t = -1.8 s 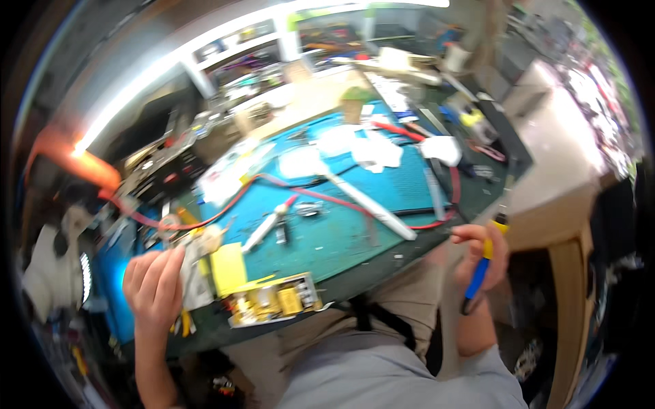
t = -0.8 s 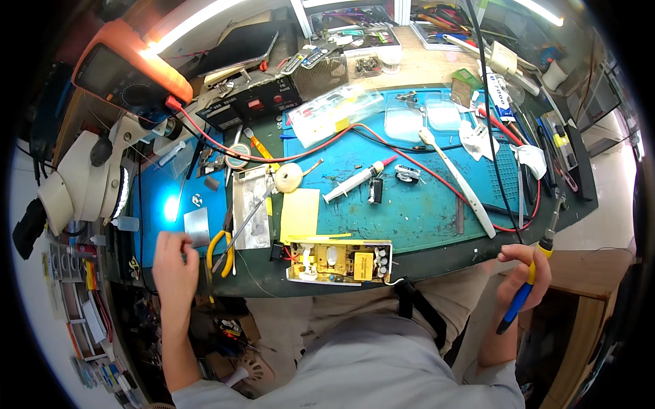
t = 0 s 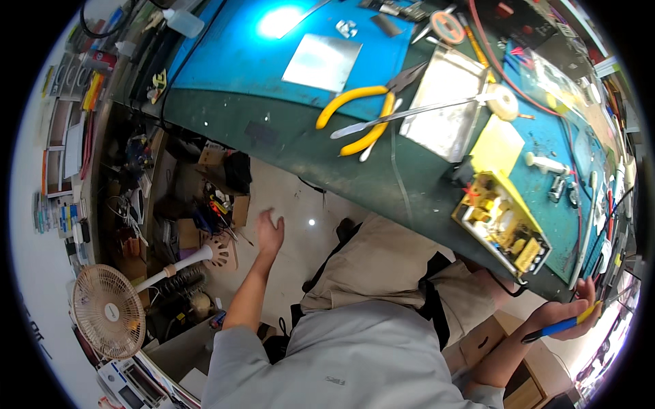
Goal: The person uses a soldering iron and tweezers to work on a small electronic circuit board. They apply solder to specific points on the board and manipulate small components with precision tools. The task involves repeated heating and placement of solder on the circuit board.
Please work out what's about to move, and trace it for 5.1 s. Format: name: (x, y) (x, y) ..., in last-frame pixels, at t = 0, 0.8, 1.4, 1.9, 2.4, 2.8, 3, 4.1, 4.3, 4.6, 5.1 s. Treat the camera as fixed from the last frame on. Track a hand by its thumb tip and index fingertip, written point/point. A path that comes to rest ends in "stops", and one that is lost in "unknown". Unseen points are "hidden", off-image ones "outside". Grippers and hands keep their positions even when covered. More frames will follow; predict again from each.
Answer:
blue and yellow soldering iron: (587, 313) (604, 303) (607, 309) (604, 292) (586, 311) (581, 321) (579, 325) (579, 329) (579, 328) (579, 330) (576, 333)
metal tweezers with yellow marking: hidden (317, 199) (322, 206) (326, 213) (328, 234) (456, 190) (464, 215) (470, 220) (469, 219) (468, 217) (470, 225)
green and yellow power supply circuit board: (499, 225) (499, 225) (499, 225) (499, 225) (499, 225) (499, 225) (499, 225) (500, 238) stops
left hand: (278, 215)/(272, 207) (327, 207)/(323, 210) (333, 206)/(325, 209) (326, 218)/(327, 217) (345, 242)/(354, 238) (492, 219)/(513, 212) (493, 225)/(513, 219) (502, 227)/(507, 222) (502, 224)/(507, 219) (501, 221)/(506, 218) (502, 223)/(503, 224)
right hand: (587, 306)/(600, 297) (606, 289)/(619, 285) unknown

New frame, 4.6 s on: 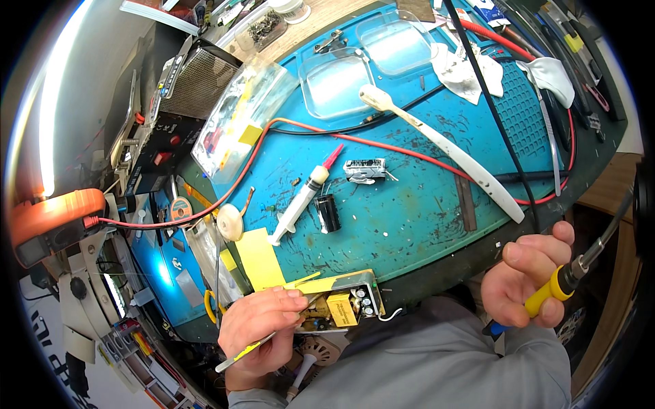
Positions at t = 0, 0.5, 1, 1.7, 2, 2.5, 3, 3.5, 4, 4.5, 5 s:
blue and yellow soldering iron: (559, 284) (559, 288) (486, 315) (413, 310) (273, 340) (158, 360) (241, 367) (415, 369) (420, 352) (398, 358) (393, 359)
metal tweezers with yellow marking: (263, 340) (265, 345) (271, 340) (253, 303) (228, 289) (201, 286) (246, 279) hidden hidden hidden hidden
green and yellow power supply circuit board: (327, 305) (328, 304) (327, 304) (312, 319) (275, 329) (222, 322) (284, 306) (293, 273) (282, 286) stops
left hand: (299, 309)/(290, 314) (300, 311)/(291, 320) (302, 310)/(298, 314) (286, 306)/(275, 305) (234, 301)/(228, 292) (225, 287)/(210, 272) (258, 289)/(248, 272) (264, 282)/(243, 256) (244, 308)/(246, 273) (240, 300)/(238, 266) (240, 297)/(237, 263)
right hand: (519, 321)/(558, 309) (521, 325)/(561, 315) (429, 348)/(453, 332) (365, 341)/(369, 339) (291, 381)/(244, 371) outside/(161, 384) (287, 391)/(217, 376) outside/(409, 301) (409, 361)/(407, 331) (384, 363)/(381, 353) (383, 369)/(378, 350)

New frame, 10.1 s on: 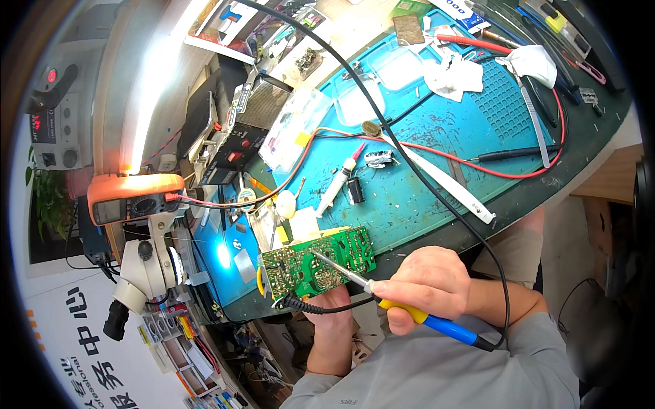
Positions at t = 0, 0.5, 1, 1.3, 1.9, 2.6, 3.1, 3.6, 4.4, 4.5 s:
blue and yellow soldering iron: (393, 301) (392, 300) (390, 300) (390, 300) (390, 299) (390, 300) (392, 300) (393, 301) (364, 251) (363, 247)
green and yellow power supply circuit board: (317, 263) (317, 263) (317, 262) (316, 262) (316, 263) (316, 263) (316, 263) (317, 262) (339, 257) (339, 257)
left hand: (289, 270)/(295, 247) (291, 269)/(295, 246) (291, 268)/(294, 246) (291, 268)/(294, 246) (289, 271)/(288, 245) (282, 271)/(287, 245) (284, 272)/(286, 245) (280, 274)/(285, 245) (316, 249)/(308, 241) (319, 248)/(310, 241)
right hand: (387, 305)/(378, 284) (387, 303)/(379, 283) (387, 303)/(376, 283) (387, 303)/(376, 283) (384, 305)/(375, 283) (385, 313)/(377, 284) (385, 314)/(379, 284) (388, 315)/(380, 285) (355, 299)/(336, 224) (357, 300)/(345, 220)

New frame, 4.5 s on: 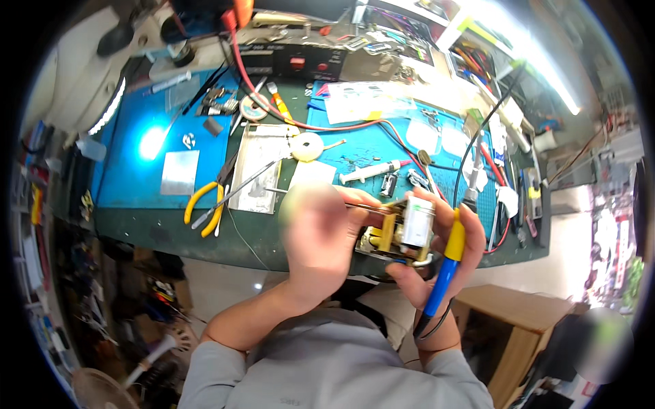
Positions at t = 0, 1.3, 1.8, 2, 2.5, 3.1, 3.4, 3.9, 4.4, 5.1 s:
blue and yellow soldering iron: (458, 230) (491, 258) (500, 248) (499, 245) (500, 251) (488, 262) (481, 266) (474, 256) (466, 254) (416, 287)
metal tweezers with yellow marking: (327, 200) (348, 271) (343, 266) (350, 265) (364, 270) (350, 249) (346, 248) (335, 233) (289, 196) (263, 173)
green and yellow power supply circuit board: (401, 229) (409, 252) (416, 247) (417, 245) (418, 250) (413, 248) (410, 250) (406, 248) (333, 226) (265, 226)
left hand: (359, 211)/(356, 198) (388, 262)/(386, 242) (383, 258)/(379, 236) (384, 254)/(382, 235) (400, 259)/(398, 239) (381, 251)/(376, 237) (375, 250)/(368, 236) (366, 238)/(358, 224) (311, 207)/(304, 191) (247, 208)/(250, 188)
right hand: (381, 275)/(459, 206) (415, 299)/(496, 259) (441, 292)/(515, 252) (443, 291)/(516, 248) (437, 291)/(515, 257) (402, 295)/(478, 255) (451, 300)/(430, 244) (411, 296)/(441, 240) (457, 319)/(460, 232) (409, 288)/(415, 267)

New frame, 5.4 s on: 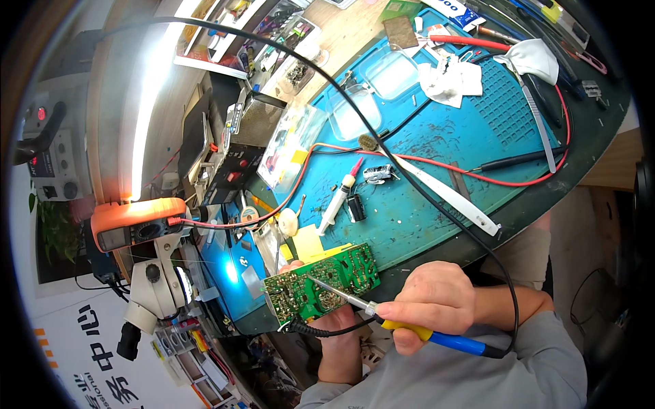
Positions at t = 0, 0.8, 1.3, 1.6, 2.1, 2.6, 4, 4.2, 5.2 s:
blue and yellow soldering iron: (397, 320) (397, 321) (395, 321) (395, 320) (396, 320) (396, 320) (396, 321) (395, 321) (355, 267)
green and yellow power supply circuit board: (321, 283) (321, 284) (321, 284) (322, 284) (323, 284) (323, 284) (324, 284) (324, 284) (336, 275)
left hand: (296, 283)/(294, 266) (293, 285)/(293, 268) (293, 287)/(291, 267) (293, 286)/(292, 267) (293, 283)/(294, 267) (293, 285)/(294, 267) (292, 285)/(291, 266) (292, 287)/(291, 266) (302, 274)/(310, 249)
right hand: (394, 324)/(382, 305) (393, 325)/(381, 305) (391, 323)/(380, 305) (391, 320)/(379, 305) (392, 320)/(380, 303) (393, 321)/(382, 303) (394, 325)/(382, 305) (393, 327)/(383, 303) (338, 324)/(316, 272)

